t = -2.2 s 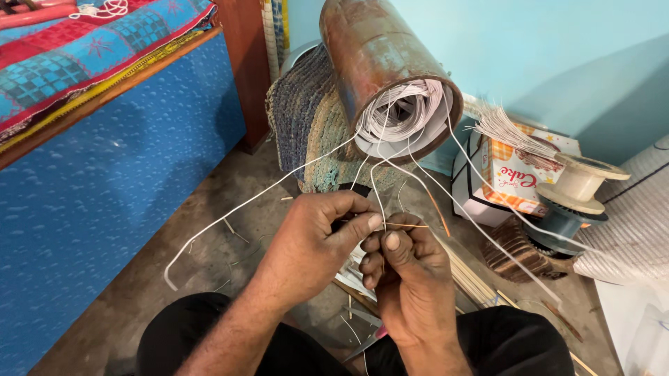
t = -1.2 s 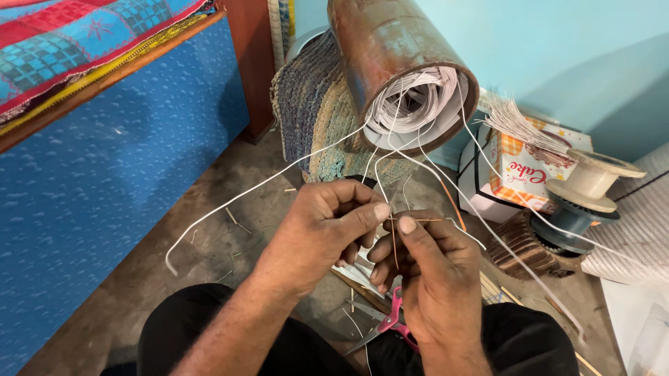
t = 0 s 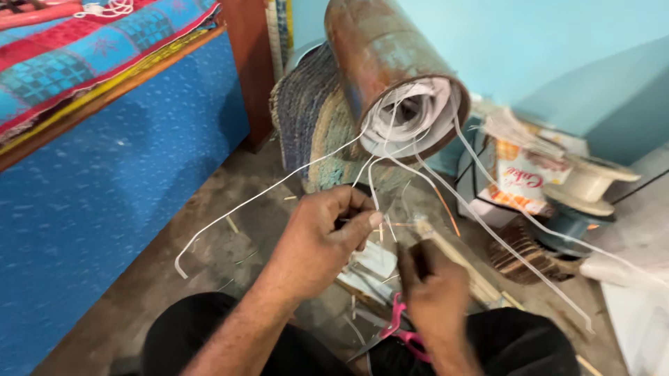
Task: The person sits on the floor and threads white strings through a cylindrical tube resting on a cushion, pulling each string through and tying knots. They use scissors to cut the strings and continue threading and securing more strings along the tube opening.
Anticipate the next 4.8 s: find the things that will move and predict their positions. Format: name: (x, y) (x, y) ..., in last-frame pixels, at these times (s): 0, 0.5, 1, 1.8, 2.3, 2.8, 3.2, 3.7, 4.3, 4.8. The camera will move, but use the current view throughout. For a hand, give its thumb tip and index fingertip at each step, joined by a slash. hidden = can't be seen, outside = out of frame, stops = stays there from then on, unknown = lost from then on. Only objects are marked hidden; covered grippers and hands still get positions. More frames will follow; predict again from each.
white wires with twisted copper ends: (378, 212) (376, 208) (382, 210) (373, 201) (373, 200) (374, 201) (371, 197) stops
left hand: (379, 218)/(373, 224) (377, 213)/(376, 218) (383, 215)/(381, 218) (378, 203)/(375, 210) (380, 203)/(375, 210) (379, 203)/(374, 210) (374, 198)/(372, 203) (371, 194)/(369, 202) (370, 196)/(369, 200) (375, 198)/(374, 202)
right hand: (392, 255)/(401, 260) (383, 234)/(392, 213) (409, 229)/(392, 236) (385, 224)/(389, 214) (390, 237)/(403, 211) (407, 237)/(392, 224) (389, 226)/(395, 217) (379, 242)/(404, 217) (393, 234)/(407, 217) (399, 234)/(393, 238)

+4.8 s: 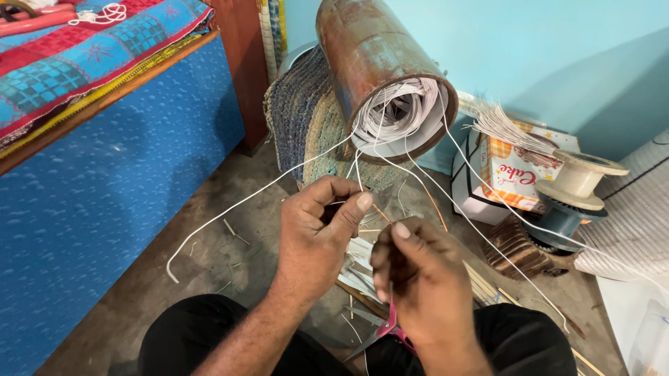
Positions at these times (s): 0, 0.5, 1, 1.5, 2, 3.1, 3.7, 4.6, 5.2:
white wires with twisted copper ends: (365, 194) (367, 194) (374, 194) (378, 198) (377, 198) (386, 209) stops
left hand: (368, 196)/(368, 201) (370, 198)/(369, 202) (374, 200)/(379, 197) (376, 201)/(381, 203) (375, 201)/(380, 207) (390, 219)/(383, 221) (383, 209)/(379, 209) (389, 219)/(382, 212) (393, 217)/(379, 211)
right hand: (393, 231)/(388, 235) (431, 219)/(443, 192) (391, 229)/(380, 214) (393, 229)/(390, 219) (394, 234)/(388, 229) (422, 223)/(418, 222) (402, 245)/(386, 249) (407, 240)/(394, 240) (413, 245)/(411, 247)

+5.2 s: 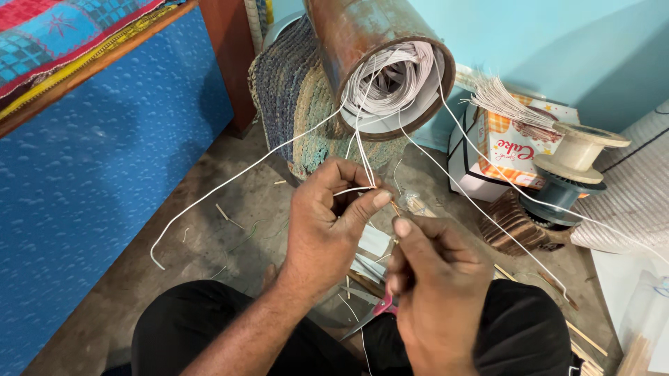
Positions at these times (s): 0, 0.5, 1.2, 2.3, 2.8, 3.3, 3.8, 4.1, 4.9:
white wires with twisted copper ends: (373, 186) (368, 186) (366, 184) (377, 183) (358, 178) (362, 169) (371, 167) (382, 172) (367, 169)
long white wire: (236, 176) (236, 176) (236, 176) (236, 176) (236, 176) (236, 176) (236, 176) (236, 176) (419, 2)
pair of long white wires: (494, 196) (494, 196) (494, 196) (494, 196) (494, 196) (494, 196) (494, 196) (494, 196) (554, 54)
left hand: (385, 193)/(371, 188) (379, 194)/(369, 191) (378, 192)/(366, 190) (387, 194)/(368, 182) (363, 186)/(357, 194) (361, 176)/(364, 193) (375, 176)/(371, 192) (383, 195)/(378, 188) outside
right hand: (407, 222)/(405, 224) (407, 209)/(398, 218) (390, 208)/(396, 203) (352, 295)/(352, 268) (344, 319)/(350, 310) (394, 212)/(407, 192) (415, 198)/(396, 212) (422, 201)/(422, 194) (475, 51)/(472, 53)

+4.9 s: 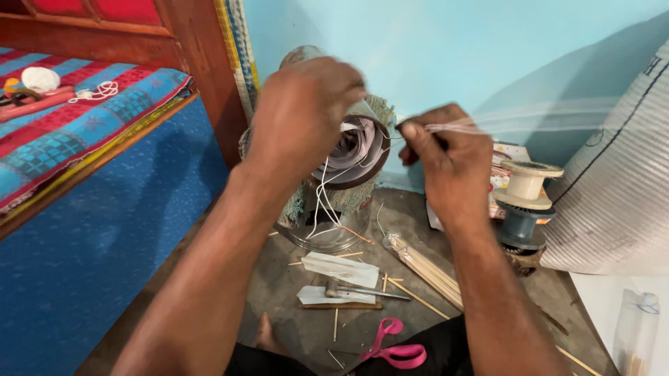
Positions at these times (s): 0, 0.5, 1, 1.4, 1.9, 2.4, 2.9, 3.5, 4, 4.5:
white wires with twisted copper ends: (334, 219) (334, 219) (334, 219) (334, 219) (334, 219) (423, 147) (417, 146) stops
long white wire: (350, 104) (351, 78) (255, 246) (437, 184) (315, 247) (294, 272) (294, 272) (294, 272) (258, 269) (383, 33)
pair of long white wires: (455, 125) (479, 127) (422, 257) (442, 233) (448, 241) (449, 281) (379, 330) (350, 350) (261, 257) (378, 29)
left hand: (362, 95)/(354, 88) (357, 99)/(364, 90) (292, 195)/(286, 171) (350, 248)/(356, 221) (325, 238)/(317, 200) (413, 169)/(412, 159) (364, 206)/(390, 162) (336, 252)/(348, 229) (298, 187)/(294, 151) (301, 162)/(293, 148)
right hand: (405, 125)/(406, 126) (436, 129)/(434, 126) (388, 237)/(390, 216) (421, 224)/(417, 207) (425, 234)/(424, 217) (422, 260)/(415, 246) (355, 297)/(357, 273) (340, 313)/(342, 282) (277, 227)/(275, 154) (307, 80)/(308, 93)

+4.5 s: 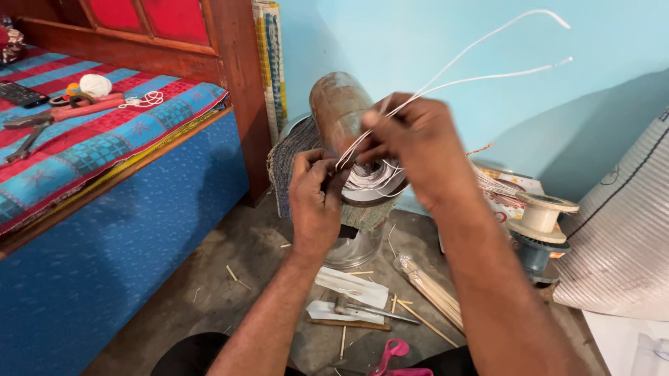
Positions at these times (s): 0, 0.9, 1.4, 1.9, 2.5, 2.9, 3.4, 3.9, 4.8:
long white wire: (423, 90) (463, 102) (460, 106) (463, 116) (430, 150) (408, 153) (399, 163) (400, 144) (480, 120)
pair of long white wires: (423, 92) (458, 102) (455, 106) (458, 116) (432, 148) (411, 152) (402, 164) (400, 138) (475, 123)
left hand: (344, 174)/(339, 163) (344, 176)/(345, 163) (342, 172)/(347, 159) (338, 178)/(342, 154) (344, 171)/(335, 163) (333, 173)/(331, 161) (339, 173)/(335, 165) (344, 163)/(348, 149) (367, 151)/(375, 132)
right hand: (364, 116)/(362, 125) (473, 91)/(474, 95) (423, 121)/(425, 117) (414, 131)/(416, 123) (435, 146)/(438, 142) (399, 154)/(402, 147) (361, 173)/(362, 165) (376, 154)/(381, 140) (466, 114)/(455, 121)

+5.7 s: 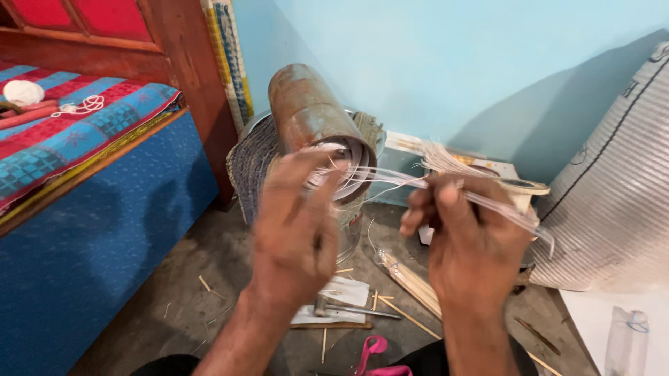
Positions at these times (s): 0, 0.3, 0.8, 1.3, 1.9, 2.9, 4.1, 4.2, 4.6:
pink-handled scissors: (373, 361) (373, 361) (373, 361) outside outside outside (433, 372) (433, 365) (398, 291)
long white wire: (444, 189) (434, 246) (387, 285) (404, 295) (428, 306) (387, 275) (367, 258) (371, 263) (385, 290)
pair of long white wires: (444, 189) (457, 251) (407, 286) (422, 295) (451, 303) (399, 274) (377, 248) (381, 252) (409, 286)
left hand: (328, 209)/(341, 169) (405, 249)/(410, 227) (389, 300)/(387, 286) (405, 309)/(401, 292) (428, 318)/(425, 302) (386, 285)/(384, 274) (365, 264)/(364, 254) (368, 273)/(368, 257) (361, 305)/(376, 285)
right hand: (447, 191)/(437, 186) (434, 251)/(420, 242) (397, 346)/(388, 340) outside outside outside outside outside outside/(408, 362)

